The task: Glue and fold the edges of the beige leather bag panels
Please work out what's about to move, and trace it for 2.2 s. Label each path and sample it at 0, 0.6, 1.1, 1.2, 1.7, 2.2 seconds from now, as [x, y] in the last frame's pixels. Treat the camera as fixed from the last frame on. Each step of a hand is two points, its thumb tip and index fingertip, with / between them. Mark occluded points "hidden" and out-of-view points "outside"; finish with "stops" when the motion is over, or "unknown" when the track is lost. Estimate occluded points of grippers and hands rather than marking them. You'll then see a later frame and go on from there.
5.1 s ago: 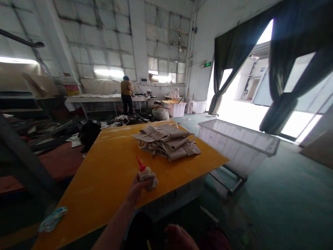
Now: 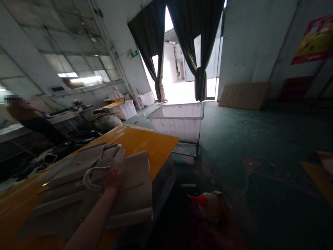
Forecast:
glue bottle with red nozzle: [214, 207] [214, 194] [196, 166] [192, 161] [184, 147] [184, 146]
beige leather bag panel: [127, 186] [132, 175] [145, 177] [147, 177] [149, 176] [151, 175]
left hand: [117, 173]/[119, 174] [130, 152]/[125, 159] [144, 157]/[139, 162] stops
right hand: [219, 202]/[217, 195] [218, 189]/[215, 185] [196, 160]/[200, 159] [193, 157]/[199, 156] [183, 144]/[191, 142] [182, 143]/[190, 140]

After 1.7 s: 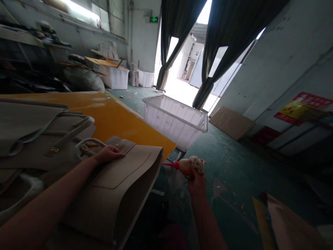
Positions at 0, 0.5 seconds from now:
right hand: [192, 165]/[197, 162] [187, 160]/[194, 156]

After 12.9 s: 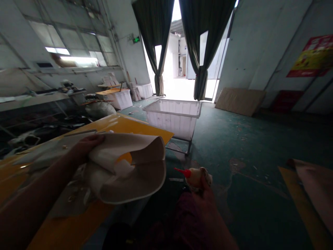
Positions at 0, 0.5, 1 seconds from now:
beige leather bag panel: [127, 167] [105, 120] [131, 167]
left hand: [107, 136]/[105, 137] [78, 86]/[80, 85] [110, 150]/[110, 150]

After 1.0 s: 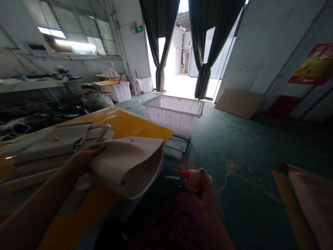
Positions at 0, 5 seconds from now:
glue bottle with red nozzle: [197, 178] [186, 183]
beige leather bag panel: [130, 165] [132, 172]
left hand: [108, 147]/[108, 146] [121, 157]/[124, 153]
right hand: [200, 174]/[196, 173] [187, 180]/[192, 177]

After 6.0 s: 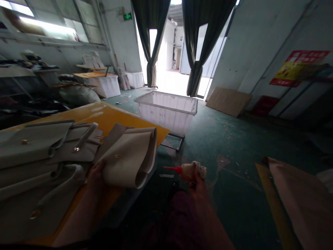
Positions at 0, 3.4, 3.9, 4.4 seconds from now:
glue bottle with red nozzle: [190, 172] [173, 180] [174, 178] [175, 177]
right hand: [195, 168]/[195, 166] [175, 177]/[185, 172] unknown

